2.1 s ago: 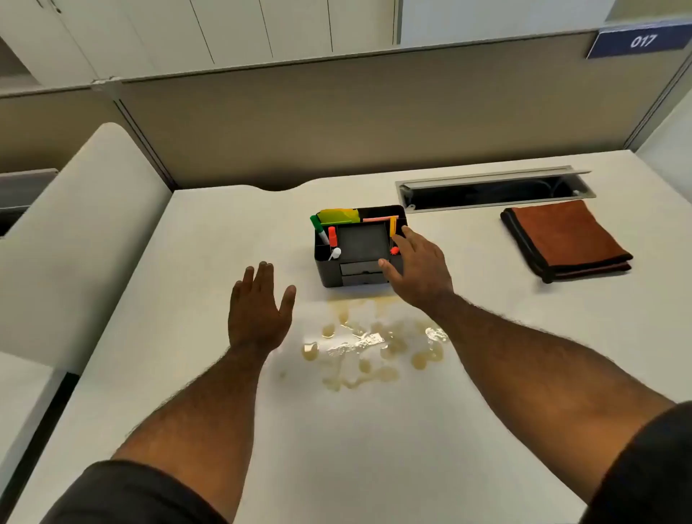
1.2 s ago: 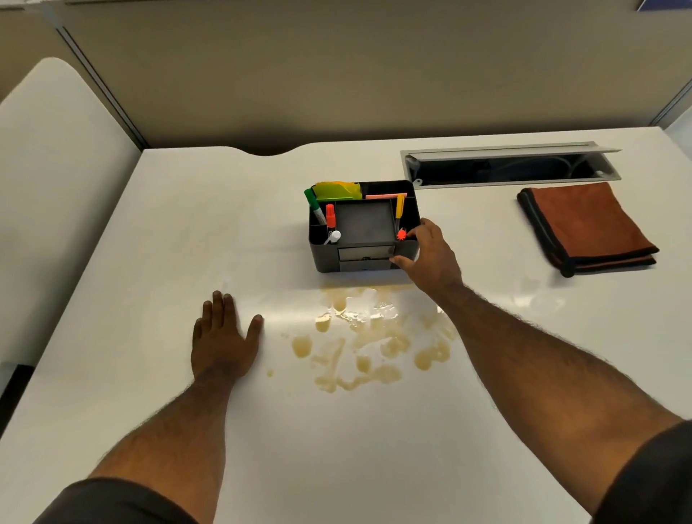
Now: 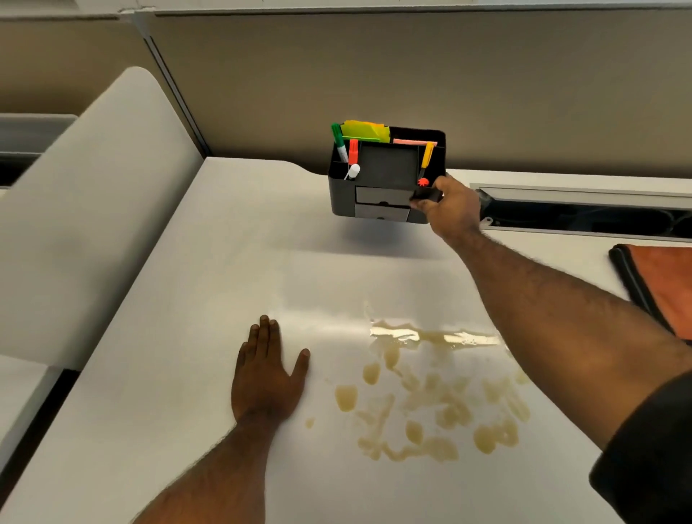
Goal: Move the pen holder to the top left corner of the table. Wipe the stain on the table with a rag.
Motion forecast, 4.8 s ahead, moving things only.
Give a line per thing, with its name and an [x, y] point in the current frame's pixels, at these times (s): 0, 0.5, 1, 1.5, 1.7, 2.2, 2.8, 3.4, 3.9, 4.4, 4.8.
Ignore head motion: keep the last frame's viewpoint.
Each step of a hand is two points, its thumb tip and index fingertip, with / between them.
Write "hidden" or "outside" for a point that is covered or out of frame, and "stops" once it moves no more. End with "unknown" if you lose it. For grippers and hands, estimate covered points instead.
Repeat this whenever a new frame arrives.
black pen holder: [386, 175] [358, 176] stops
orange rag with black trim: [660, 283] [660, 283] [660, 283] [660, 283] [660, 283] [660, 283] [660, 283] [660, 283] [657, 298] [659, 300] [657, 279]
left hand: [301, 353]/[269, 321] [301, 351]/[268, 319] [301, 351]/[268, 319] [300, 351]/[268, 322] [301, 352]/[268, 321] [310, 341]/[282, 320] [466, 266]/[442, 236] [677, 299]/[641, 245] outside/[659, 264] [688, 296]/[676, 272] [682, 262]/[667, 236]
right hand: [412, 200]/[424, 197] [381, 194]/[393, 191] [379, 192]/[393, 185] [396, 202]/[415, 175] [405, 225]/[425, 200] [420, 268]/[437, 241] [581, 271]/[618, 242] outside outside outside outside

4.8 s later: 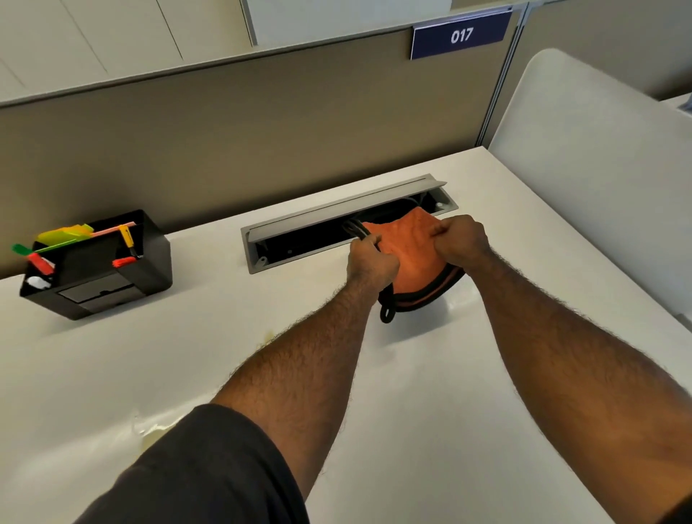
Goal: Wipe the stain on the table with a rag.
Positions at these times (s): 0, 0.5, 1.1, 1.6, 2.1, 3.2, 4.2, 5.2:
orange rag with black trim: [413, 259] [286, 245] [74, 369] [85, 471] [91, 470] [203, 378] [332, 340] [143, 492]
left hand: [388, 254]/[379, 233] [233, 263]/[229, 227] outside outside outside outside outside outside
right hand: [435, 239]/[429, 232] [324, 231]/[316, 223] [82, 374]/[85, 341] [95, 504]/[96, 472] outside/[0, 441] [108, 419]/[123, 375] [257, 359]/[283, 326] outside/[31, 506]

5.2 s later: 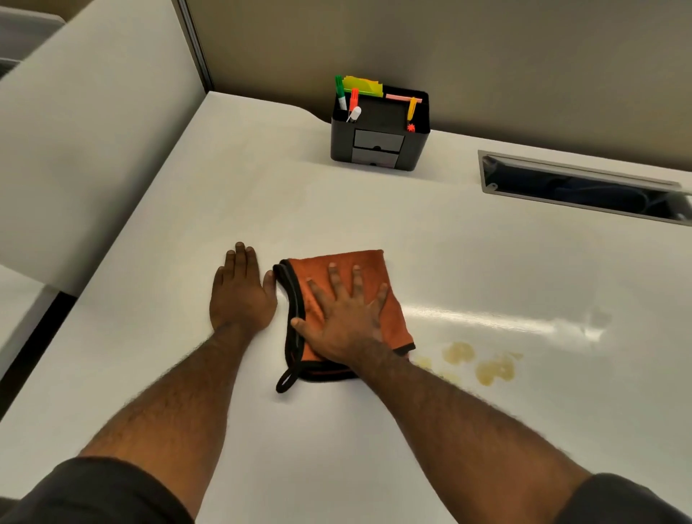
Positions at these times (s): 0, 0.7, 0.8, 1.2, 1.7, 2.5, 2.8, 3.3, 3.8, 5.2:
orange rag with black trim: [342, 313] [359, 353] [382, 350] [481, 342] [561, 368] [467, 412] [380, 417] [357, 436] [471, 419] [507, 403]
left hand: [266, 276]/[245, 252] [264, 276]/[245, 252] [265, 275]/[244, 252] [265, 276]/[244, 253] [266, 275]/[245, 253] [266, 276]/[245, 252] [265, 276]/[245, 252] [265, 277]/[244, 253] [301, 285]/[273, 259] [538, 350]/[553, 346]
right hand: [294, 316]/[312, 274] [332, 362]/[332, 324] [358, 356]/[358, 320] [458, 335]/[469, 301] [542, 350]/[567, 331] [430, 397]/[472, 366] [334, 419]/[369, 372] [323, 480]/[338, 410] [446, 432]/[467, 381] [605, 376]/[595, 360]

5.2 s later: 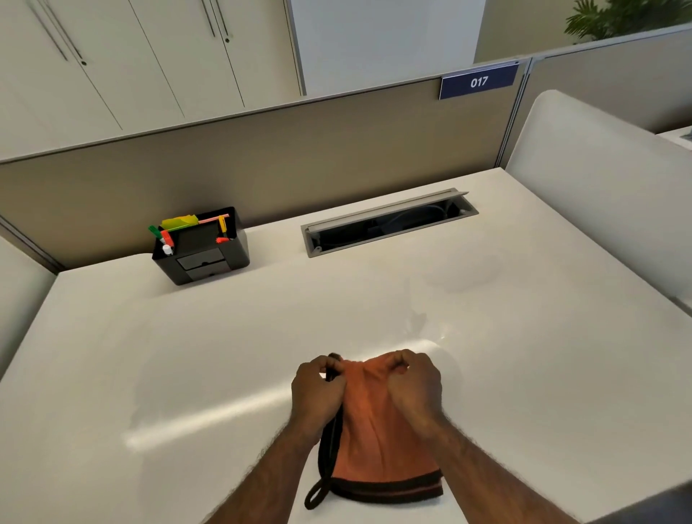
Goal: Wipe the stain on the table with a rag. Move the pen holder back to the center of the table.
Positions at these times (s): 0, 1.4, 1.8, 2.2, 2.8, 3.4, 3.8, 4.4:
orange rag with black trim: [377, 430] [444, 267] [448, 267] [440, 257] stops
left hand: [341, 379]/[347, 371] [419, 253]/[413, 244] [422, 271]/[407, 248] [349, 259]/[333, 241] [177, 341]/[157, 330] [152, 356]/[130, 347] stops
right hand: [401, 374]/[381, 367] [451, 229]/[456, 222] [423, 250]/[442, 232] [375, 240]/[390, 226] [257, 270]/[269, 246] [225, 260]/[231, 238] [228, 251]/[233, 247] [240, 254]/[246, 250]

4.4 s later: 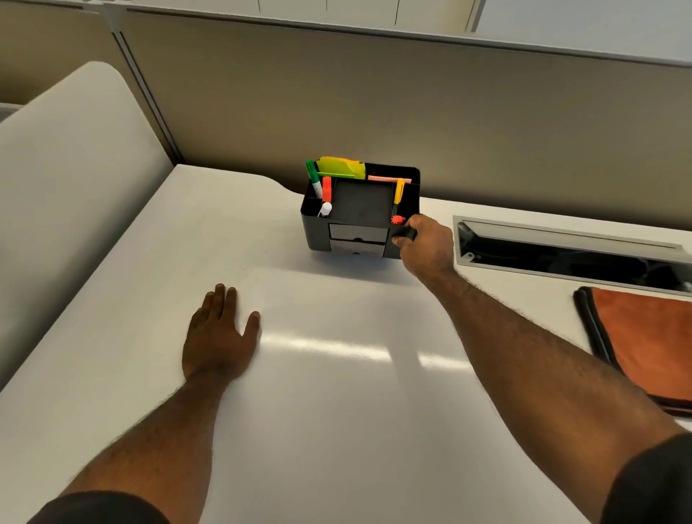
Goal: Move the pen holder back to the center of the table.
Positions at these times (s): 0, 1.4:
black pen holder: [360, 210] [382, 289]
right hand: [396, 235]/[403, 232] [420, 329]/[433, 315]

